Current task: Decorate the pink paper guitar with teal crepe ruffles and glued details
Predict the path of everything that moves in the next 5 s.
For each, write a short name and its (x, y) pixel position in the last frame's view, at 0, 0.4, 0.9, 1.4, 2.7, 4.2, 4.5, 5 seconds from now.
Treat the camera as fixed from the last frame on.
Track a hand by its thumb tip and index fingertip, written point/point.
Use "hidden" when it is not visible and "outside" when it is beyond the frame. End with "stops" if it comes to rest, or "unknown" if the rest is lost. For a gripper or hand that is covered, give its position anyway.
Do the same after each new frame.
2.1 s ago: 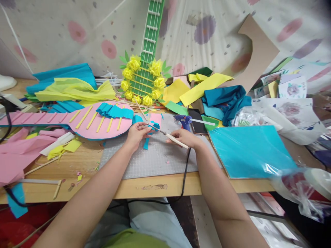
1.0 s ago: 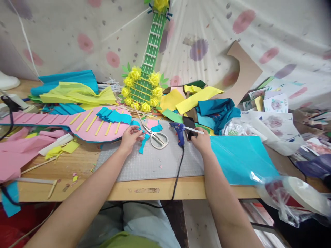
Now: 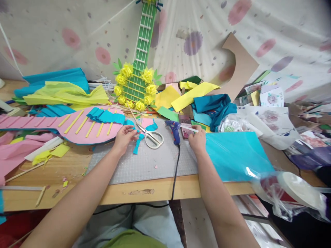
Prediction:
blue hot glue gun: (174, 129) (174, 129) (174, 129) (174, 129) (161, 125) (159, 133) stops
left hand: (138, 131)/(133, 127) (138, 131)/(133, 127) (138, 131)/(134, 127) (138, 131)/(134, 128) (137, 132)/(135, 129) (138, 132)/(137, 130) (139, 133)/(137, 130) (141, 134)/(139, 132)
right hand: (192, 135)/(191, 128) (192, 127)/(191, 119) (187, 127)/(187, 121) (183, 135)/(181, 127) (157, 129)/(157, 134) (155, 138)/(157, 138) stops

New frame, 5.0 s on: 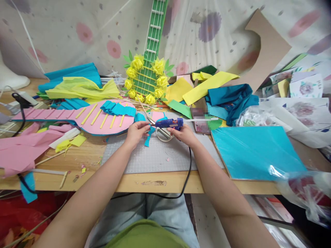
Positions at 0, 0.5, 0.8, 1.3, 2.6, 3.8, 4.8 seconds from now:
blue hot glue gun: (171, 124) (171, 123) (172, 123) (171, 124) (185, 116) (181, 120) (183, 122)
right hand: (167, 128)/(168, 130) (167, 127)/(168, 128) (167, 127)/(169, 128) (167, 128)/(168, 129) (178, 119)/(180, 124) (188, 135)/(184, 135) (151, 129)/(156, 123)

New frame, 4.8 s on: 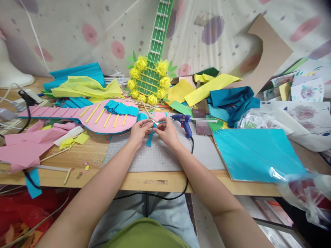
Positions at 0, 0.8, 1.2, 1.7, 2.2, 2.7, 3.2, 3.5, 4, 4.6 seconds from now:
thin wooden stick: (153, 125) (153, 125) (151, 127) (151, 128) (151, 128) (151, 127) (151, 127) (150, 126) (145, 127) (151, 125)
left hand: (154, 123)/(152, 121) (152, 121)/(147, 119) (151, 120)/(151, 122) (156, 123)/(151, 129) (154, 121)/(155, 125) (155, 123)/(155, 125) (154, 124)/(153, 125) (149, 123)/(146, 126) (143, 129)/(138, 126) (140, 119)/(144, 114)
right hand: (153, 129)/(158, 122) (154, 128)/(158, 123) (154, 127)/(158, 125) (152, 130)/(153, 129) (153, 128)/(154, 133) (153, 128)/(152, 131) (154, 128)/(151, 129) (160, 126)/(158, 128) (162, 131)/(161, 131) (162, 133)/(161, 132)

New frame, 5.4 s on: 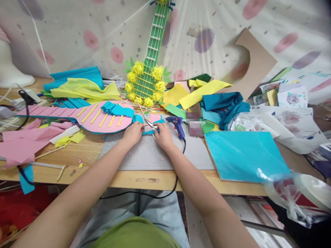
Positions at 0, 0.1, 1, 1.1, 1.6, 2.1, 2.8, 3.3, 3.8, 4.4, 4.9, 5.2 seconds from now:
narrow teal crepe strip: (148, 133) (148, 133) (151, 139) (149, 141) stops
wide teal crepe piece: (159, 121) (159, 121) (159, 121) (159, 121) (155, 118) (150, 115) (148, 127) (149, 129) (147, 130) (147, 128) (146, 126) (148, 131)
left hand: (144, 129)/(144, 130) (143, 129)/(144, 129) (144, 123)/(143, 121) (142, 121)/(141, 120) (137, 117)/(136, 119) (140, 120)/(139, 121) (147, 126)/(144, 126) (147, 129)/(144, 122) (148, 130)/(147, 124) (145, 127)/(145, 124) (144, 126)/(144, 121) (148, 129)/(148, 126)
right hand: (156, 130)/(153, 126) (155, 130)/(153, 127) (157, 132)/(153, 123) (156, 132)/(152, 123) (157, 123)/(152, 121) (154, 115)/(152, 114) (152, 125)/(150, 125) (152, 126)/(150, 125) (149, 129)/(144, 129) (153, 124)/(152, 123) (148, 124)/(147, 125) (149, 125)/(152, 125)

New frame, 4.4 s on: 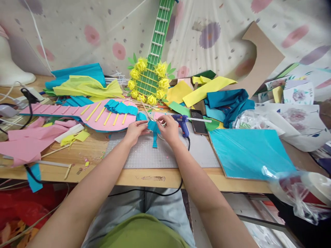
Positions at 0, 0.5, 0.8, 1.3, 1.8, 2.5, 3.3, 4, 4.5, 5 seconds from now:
blue hot glue gun: (182, 122) (182, 122) (182, 122) (182, 122) (182, 119) (167, 123) (166, 123) (167, 122) (167, 124) (182, 117)
left hand: (149, 125)/(149, 122) (148, 124)/(149, 119) (153, 127)/(153, 124) (149, 122)/(148, 121) (145, 119)/(145, 118) (146, 121)/(146, 120) (146, 123)/(148, 122) (148, 124)/(148, 124) (147, 123)/(148, 122) (145, 121)/(146, 120)
right hand: (158, 122)/(157, 121) (152, 123)/(151, 123) (153, 123)/(156, 123) (173, 130)/(175, 134) (174, 120)/(177, 124) (162, 128)/(166, 132) (162, 128)/(166, 133) (163, 127)/(167, 131) (162, 128)/(168, 133) (176, 119)/(176, 126)

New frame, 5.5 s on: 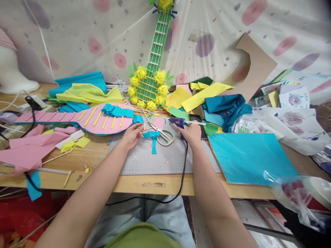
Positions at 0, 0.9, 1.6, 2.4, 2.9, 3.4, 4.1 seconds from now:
thin wooden stick: (146, 130) (147, 130) (128, 133) stops
left hand: (145, 126)/(144, 125) (144, 126)/(145, 127) (148, 133)/(147, 133) (151, 132)/(151, 132) (151, 131)/(152, 133) (155, 135)/(154, 132) (156, 135)/(154, 134)
right hand: (177, 128)/(187, 125) (152, 130)/(159, 122) (156, 134)/(159, 125) (158, 131)/(162, 120) (153, 137)/(151, 126) (153, 137)/(149, 126) (154, 137)/(153, 124)

